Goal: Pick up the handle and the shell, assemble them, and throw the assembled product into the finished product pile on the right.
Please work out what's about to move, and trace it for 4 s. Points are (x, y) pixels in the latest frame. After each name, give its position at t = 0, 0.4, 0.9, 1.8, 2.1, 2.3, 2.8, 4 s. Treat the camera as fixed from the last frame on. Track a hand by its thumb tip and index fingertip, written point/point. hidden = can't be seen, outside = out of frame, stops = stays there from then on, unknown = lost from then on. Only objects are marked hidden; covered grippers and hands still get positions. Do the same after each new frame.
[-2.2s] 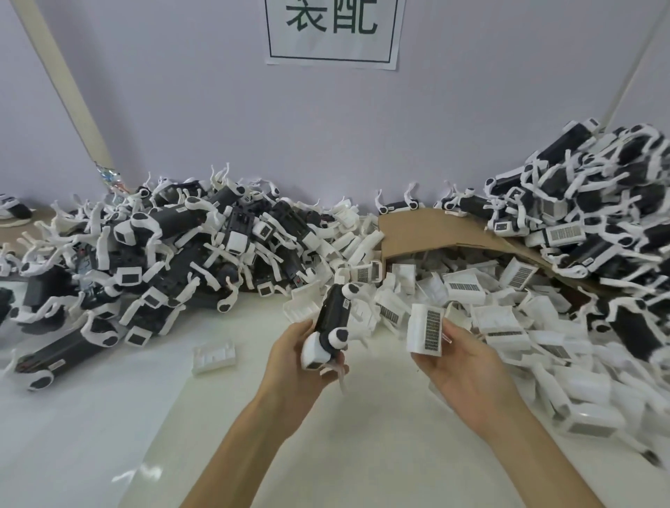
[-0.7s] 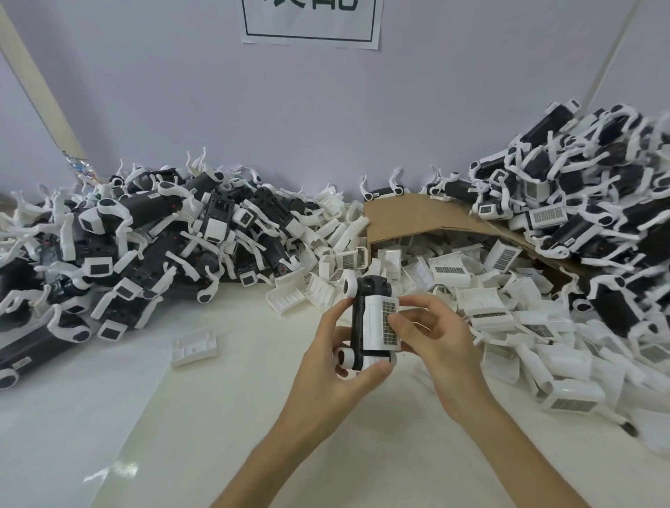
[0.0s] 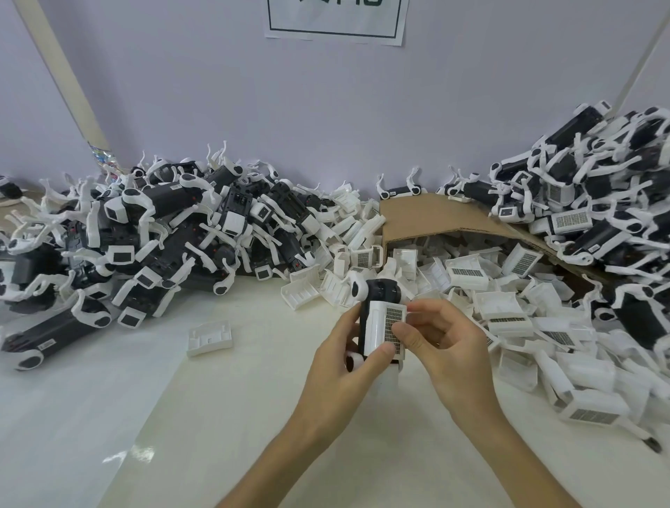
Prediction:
black and white toy body (handle): (377, 323) (376, 329) (381, 331) (373, 358) (384, 310) (390, 319) outside hidden
white shell with grid panel: (385, 330) (379, 332) (381, 333) (381, 347) (396, 302) (402, 309) hidden hidden
left hand: (390, 343)/(382, 300) (384, 342)/(385, 313) (388, 342)/(392, 315) (343, 306)/(375, 335) (354, 309)/(368, 316) (335, 298)/(365, 323) (304, 320)/(335, 311) (129, 287)/(143, 290)
right hand: (394, 328)/(403, 307) (385, 329)/(393, 322) (385, 331)/(370, 324) (413, 328)/(395, 332) (392, 319)/(381, 297) (406, 335)/(399, 315) (644, 58)/(661, 90) (438, 319)/(429, 314)

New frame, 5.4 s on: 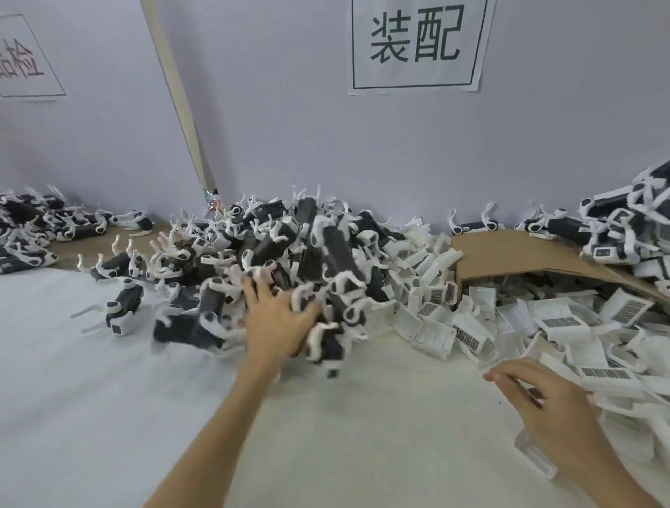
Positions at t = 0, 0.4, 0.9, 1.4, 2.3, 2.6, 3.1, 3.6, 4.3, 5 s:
black and white toy body (handle): hidden hidden hidden hidden (236, 238) (240, 238) (346, 256) (456, 340) (484, 359) (501, 367)
white shell with grid panel: hidden hidden hidden hidden (516, 394) (523, 393) (513, 389) (539, 393) (511, 365) (527, 374)
black and white toy body (handle): hidden (360, 351) (402, 341) stops
black and white toy body (handle): (191, 331) (213, 376) (267, 377) (287, 326) (277, 337) stops
left hand: (323, 293)/(308, 283) (351, 316)/(335, 305) (320, 431)/(272, 352) (279, 304)/(259, 288) (263, 251)/(264, 245) (253, 262)/(260, 261) (324, 308)/(343, 310) (419, 373)/(439, 395) (433, 362)/(444, 407) (484, 396)/(478, 435)
right hand: (494, 381)/(486, 386) (492, 378)/(480, 385) (504, 372)/(496, 388) (500, 378)/(491, 392) (486, 383)/(489, 387) (493, 374)/(490, 384) (511, 354)/(490, 361) (544, 373)/(518, 362) (521, 364)/(515, 343) (541, 354)/(474, 346)

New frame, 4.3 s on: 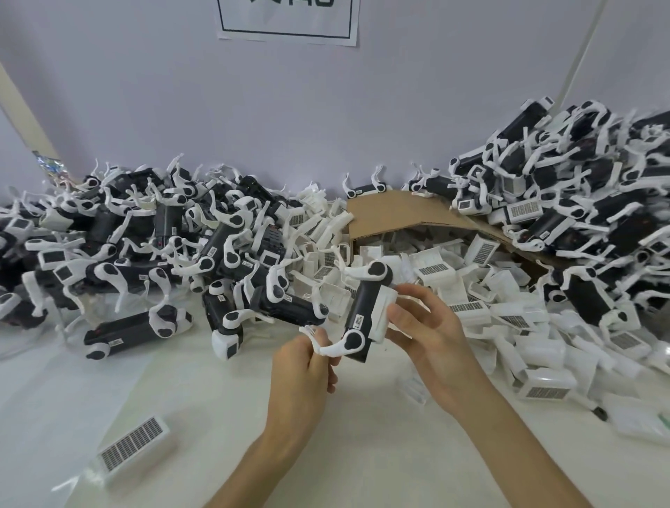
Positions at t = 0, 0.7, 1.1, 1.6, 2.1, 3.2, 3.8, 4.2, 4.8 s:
black and white toy body (handle): (365, 312) (375, 317) (396, 314) (396, 315) (391, 317) (409, 320) (337, 321) (346, 318) (358, 327)
white shell with grid panel: (383, 313) (391, 319) (410, 312) (410, 310) (401, 315) (421, 306) (339, 325) (349, 321) (361, 328)
left hand: (317, 324)/(331, 365) (363, 348)/(363, 384) (376, 353)/(378, 398) (385, 356)/(382, 416) (385, 350)/(378, 407) (360, 346)/(352, 399) (336, 315)/(347, 315) (348, 324)/(366, 321) (343, 321)/(367, 318)
right hand: (389, 311)/(388, 292) (400, 298)/(349, 301) (424, 304)/(370, 299) (426, 288)/(368, 299) (424, 296)/(363, 305) (432, 308)/(391, 298) (342, 344)/(334, 334) (351, 341)/(346, 331) (370, 327)/(333, 322)

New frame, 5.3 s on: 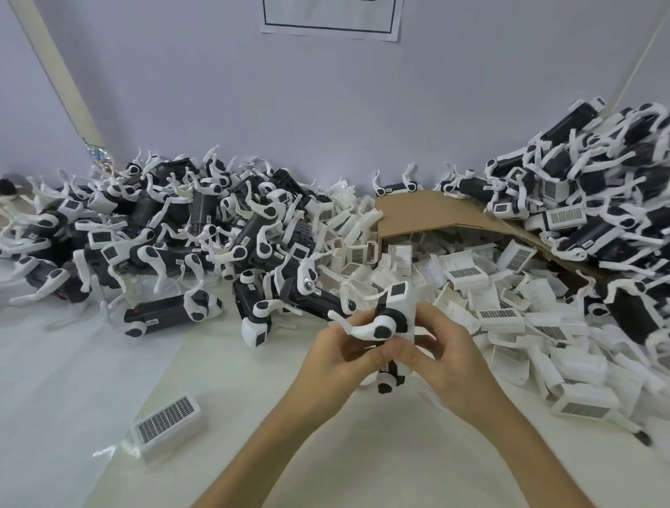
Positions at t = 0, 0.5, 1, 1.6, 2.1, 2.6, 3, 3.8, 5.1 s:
black and white toy body (handle): (390, 333) (392, 335) (377, 322) (385, 330) (379, 325) (378, 326) (375, 324) (388, 383) hidden
white shell with grid panel: (408, 330) (409, 343) (424, 320) (402, 327) (392, 321) (382, 325) (380, 324) (386, 388) hidden
left hand: (396, 342)/(401, 320) (389, 352)/(397, 335) (373, 329)/(377, 312) (385, 338)/(385, 320) (376, 331)/(379, 314) (385, 327)/(394, 318) (389, 331)/(393, 317) (410, 359)/(409, 380) (300, 291)/(257, 264)
right hand: (389, 336)/(378, 314) (384, 343)/(385, 318) (422, 316)/(434, 301) (395, 330)/(410, 330) (401, 317)/(395, 318) (385, 330)/(383, 307) (382, 337)/(382, 303) (401, 336)/(384, 313) (411, 357)/(406, 340)

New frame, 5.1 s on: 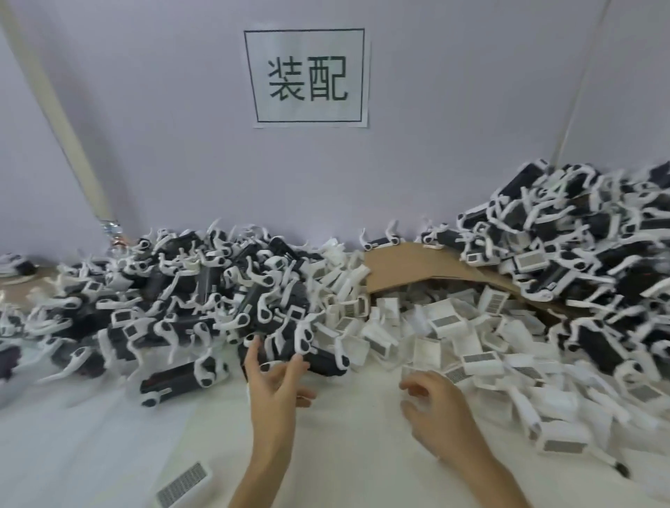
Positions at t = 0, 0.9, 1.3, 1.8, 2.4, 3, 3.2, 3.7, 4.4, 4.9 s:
black and white toy body (handle): (316, 359) (342, 357) (358, 344) (376, 357) (388, 367) (380, 365) (382, 365) (396, 368) (403, 368) (373, 379)
white shell with grid panel: hidden (414, 364) (438, 383) (429, 381) (410, 371) (396, 366) (399, 365) (409, 359) (411, 363) (373, 383)
left hand: (297, 352)/(259, 330) (319, 352)/(310, 362) (337, 361)/(353, 359) (376, 393)/(362, 352) (397, 411)/(381, 359) (402, 414)/(380, 363) (402, 414)/(381, 365) (378, 385)/(362, 345) (391, 397)/(379, 384) (367, 383)/(379, 374)
right hand: (404, 406)/(397, 390) (431, 357)/(424, 351) (439, 345)/(417, 346) (417, 376)/(410, 363) (411, 359)/(379, 353) (397, 362)/(380, 347) (403, 360)/(372, 358) (410, 356)/(377, 353) (420, 357)/(386, 358) (376, 388)/(362, 373)

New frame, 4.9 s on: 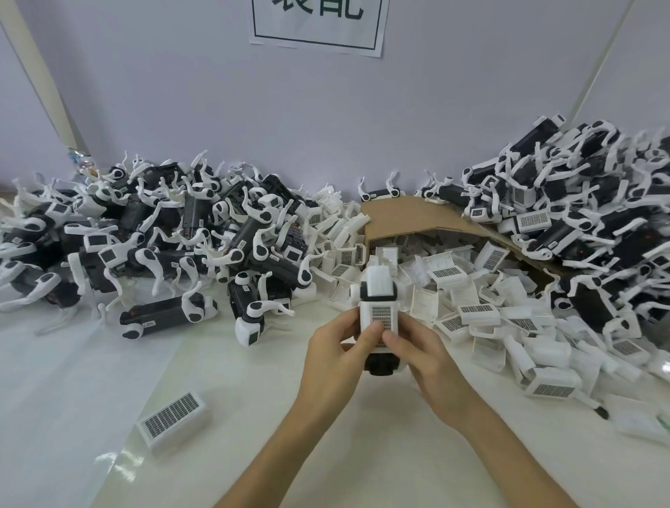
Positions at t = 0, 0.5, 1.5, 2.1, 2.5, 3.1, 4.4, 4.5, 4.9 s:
black and white toy body (handle): (379, 319) (371, 319) outside hidden hidden hidden hidden hidden hidden
white shell with grid panel: (379, 323) (371, 322) outside hidden hidden hidden hidden hidden hidden
black and white toy body (handle): (246, 311) (246, 311) (246, 311) (246, 311) (239, 295) (231, 299) (269, 310) (275, 317) (333, 341)
white shell with grid panel: hidden hidden hidden (418, 318) (415, 305) (405, 317) (410, 318) (409, 315) (403, 299)
left hand: (374, 322)/(386, 315) (366, 314)/(381, 318) (321, 299)/(344, 319) (267, 297)/(242, 284) (271, 299)/(272, 299) (251, 301)/(207, 288) (277, 272)/(298, 285) (294, 275)/(315, 295) (336, 299)/(365, 303)
right hand: (382, 328)/(366, 313) (389, 326)/(374, 320) (598, 110)/(598, 107) (422, 339)/(415, 329) (419, 304)/(419, 314) (394, 331)/(421, 313) (415, 298)/(392, 308) (411, 302)/(392, 302) (414, 296)/(411, 291)

